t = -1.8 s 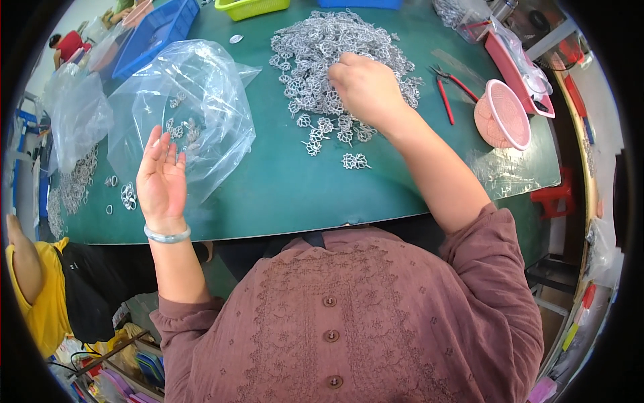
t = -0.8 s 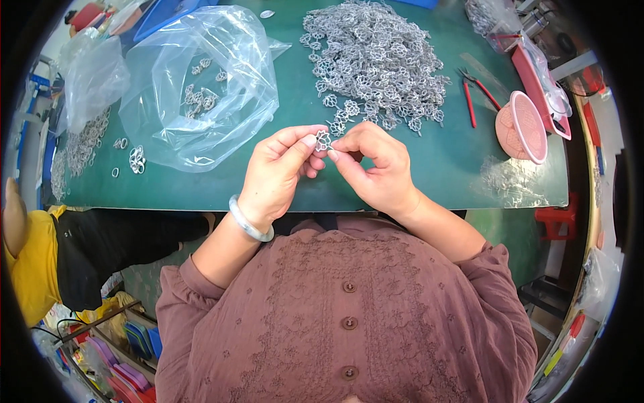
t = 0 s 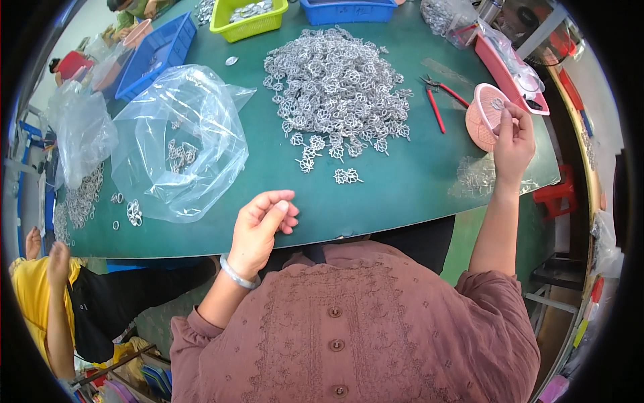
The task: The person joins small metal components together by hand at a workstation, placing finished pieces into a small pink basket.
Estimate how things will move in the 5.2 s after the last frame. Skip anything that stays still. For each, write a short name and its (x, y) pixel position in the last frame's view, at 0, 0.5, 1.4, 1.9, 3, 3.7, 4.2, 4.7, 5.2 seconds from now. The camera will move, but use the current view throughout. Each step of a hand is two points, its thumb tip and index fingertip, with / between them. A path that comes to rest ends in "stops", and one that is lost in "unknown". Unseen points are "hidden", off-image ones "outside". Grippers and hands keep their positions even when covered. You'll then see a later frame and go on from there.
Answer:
small round pink basket: (490, 118) (490, 122) (419, 166) (419, 176) (413, 164) (413, 164) (413, 164) (441, 144) (490, 126)
silver flower-shaped metal piece: (497, 104) (490, 133) hidden hidden hidden hidden hidden hidden hidden
left hand: (283, 203)/(293, 195) (280, 213)/(289, 206) (284, 222)/(295, 215) (314, 192)/(330, 180) (274, 187)/(276, 177) (239, 195)/(252, 179) (297, 221)/(303, 208) (247, 209)/(251, 202) (231, 203)/(233, 196)
right hand: (503, 111)/(503, 109) (498, 134)/(496, 134) (459, 185)/(459, 182) (348, 195)/(355, 196) (305, 195)/(298, 185) (250, 210)/(234, 192) (389, 187)/(381, 176) (460, 193)/(455, 182) (489, 143)/(490, 126)

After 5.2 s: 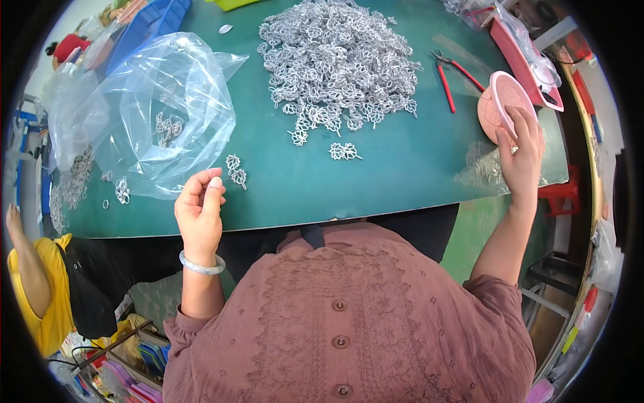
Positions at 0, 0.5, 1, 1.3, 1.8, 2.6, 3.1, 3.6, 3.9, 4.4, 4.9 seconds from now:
silver flower-shaped metal piece: (376, 117) (347, 134) (316, 153) (305, 152) (314, 146) hidden hidden hidden hidden hidden hidden
silver flower-shaped metal piece: (354, 123) (354, 123) (354, 123) (354, 123) (354, 123) (354, 123) (355, 125) (327, 177) (323, 174) (315, 170) (311, 168)
left hand: (216, 179)/(219, 171) (248, 184)/(253, 176) (304, 159)/(312, 146) (291, 154)/(307, 151) (295, 156)/(307, 154) (257, 180)/(267, 175) (272, 188)/(282, 183) (312, 174)/(327, 172) (311, 174)/(320, 168) (300, 166)/(313, 167) (295, 167)/(308, 166)
right hand: (502, 129)/(505, 111) (363, 121)/(365, 119) (317, 167)/(320, 152) (319, 166)/(314, 141) (326, 157)/(318, 139) (517, 105)/(520, 94) (367, 133)/(361, 129) (352, 178)/(338, 172) (340, 169)/(331, 162) (329, 167)/(321, 158) (324, 174)/(319, 154)

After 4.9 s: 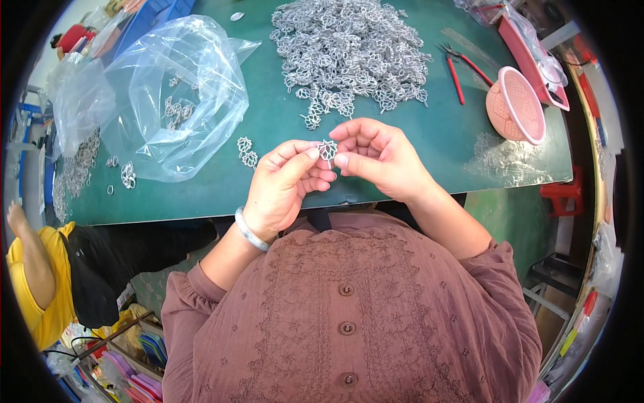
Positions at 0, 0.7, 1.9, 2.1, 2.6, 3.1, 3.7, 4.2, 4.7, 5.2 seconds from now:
left hand: (310, 149)/(322, 149) (312, 152)/(324, 149) (320, 150)/(319, 160) (320, 150)/(321, 158) (320, 153)/(328, 137) (317, 158)/(325, 134) (324, 165)/(325, 134) (325, 167)/(326, 136) (329, 166)/(328, 138) (329, 166)/(329, 144)

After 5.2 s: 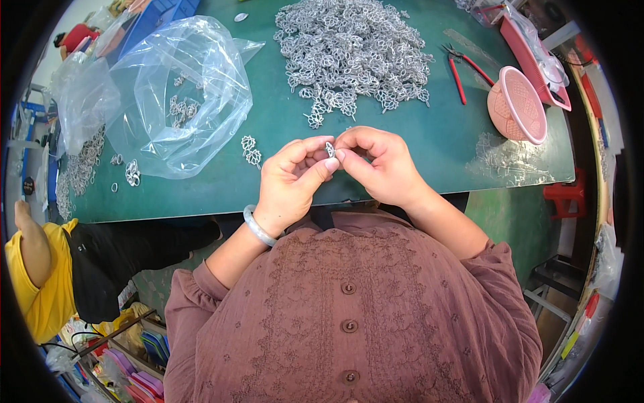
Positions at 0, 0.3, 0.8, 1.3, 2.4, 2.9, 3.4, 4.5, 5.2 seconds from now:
left hand: (331, 164)/(332, 142) (331, 163)/(332, 143) (328, 162)/(328, 134) (319, 155)/(323, 134) (319, 157)/(324, 141) (324, 159)/(324, 132) stops
right hand: (341, 153)/(341, 156) (339, 152)/(337, 158) (341, 152)/(339, 143) (343, 154)/(343, 150) (342, 156)/(346, 151) (345, 151)/(346, 149) (346, 153)/(344, 135) stops

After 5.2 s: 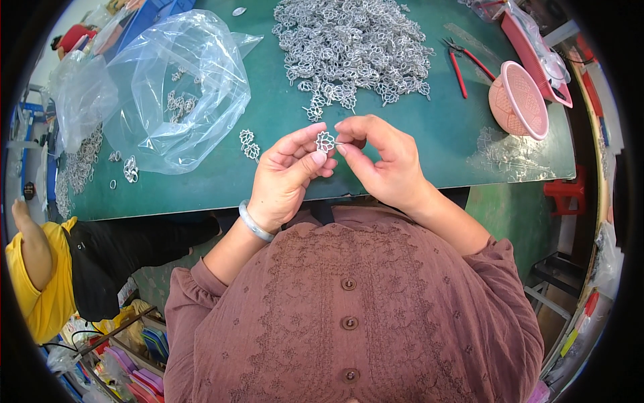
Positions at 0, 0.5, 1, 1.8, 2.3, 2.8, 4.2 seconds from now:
silver flower-shaped metal piece: (325, 141) (326, 143) (292, 162) (300, 161) (296, 164) (296, 165) hidden
silver flower-shaped metal piece: (314, 113) (314, 113) (313, 114) (313, 137) (318, 137) (315, 138) (327, 127)
left hand: (319, 154)/(322, 126) (320, 156)/(322, 128) (287, 155)/(296, 139) (299, 134)/(312, 142) (299, 135)/(313, 142) (300, 137)/(310, 142) (311, 126)/(321, 136)
right hand: (347, 145)/(341, 127) (347, 146)/(343, 129) (328, 120)/(324, 111) (331, 129)/(319, 118) (331, 129)/(326, 133) (330, 135)/(323, 137) (341, 131)/(337, 147)

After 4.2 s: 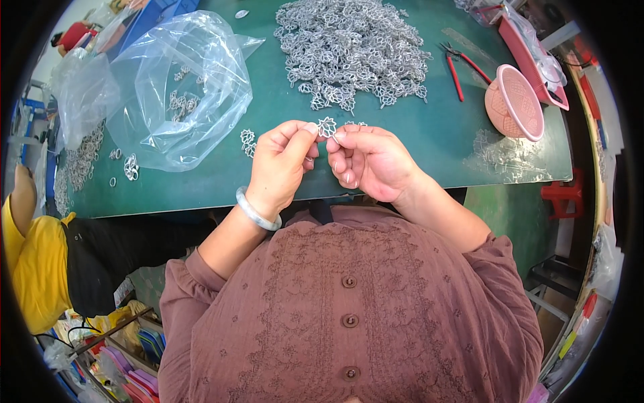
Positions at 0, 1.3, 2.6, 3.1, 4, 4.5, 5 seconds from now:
silver flower-shaped metal piece: hidden (307, 167) hidden hidden (308, 150) (312, 159) (310, 167)
silver flower-shaped metal piece: (327, 127) (339, 130) (328, 136) (328, 138) (329, 140) (331, 139) (328, 148)
left hand: (311, 126)/(320, 136) (311, 142)/(322, 141) unknown
right hand: (340, 132)/(336, 147) (356, 136)/(361, 134) (346, 148)/(349, 144) (343, 152)/(346, 149) (343, 150)/(343, 148) (346, 148)/(347, 146) (344, 156)/(347, 154)

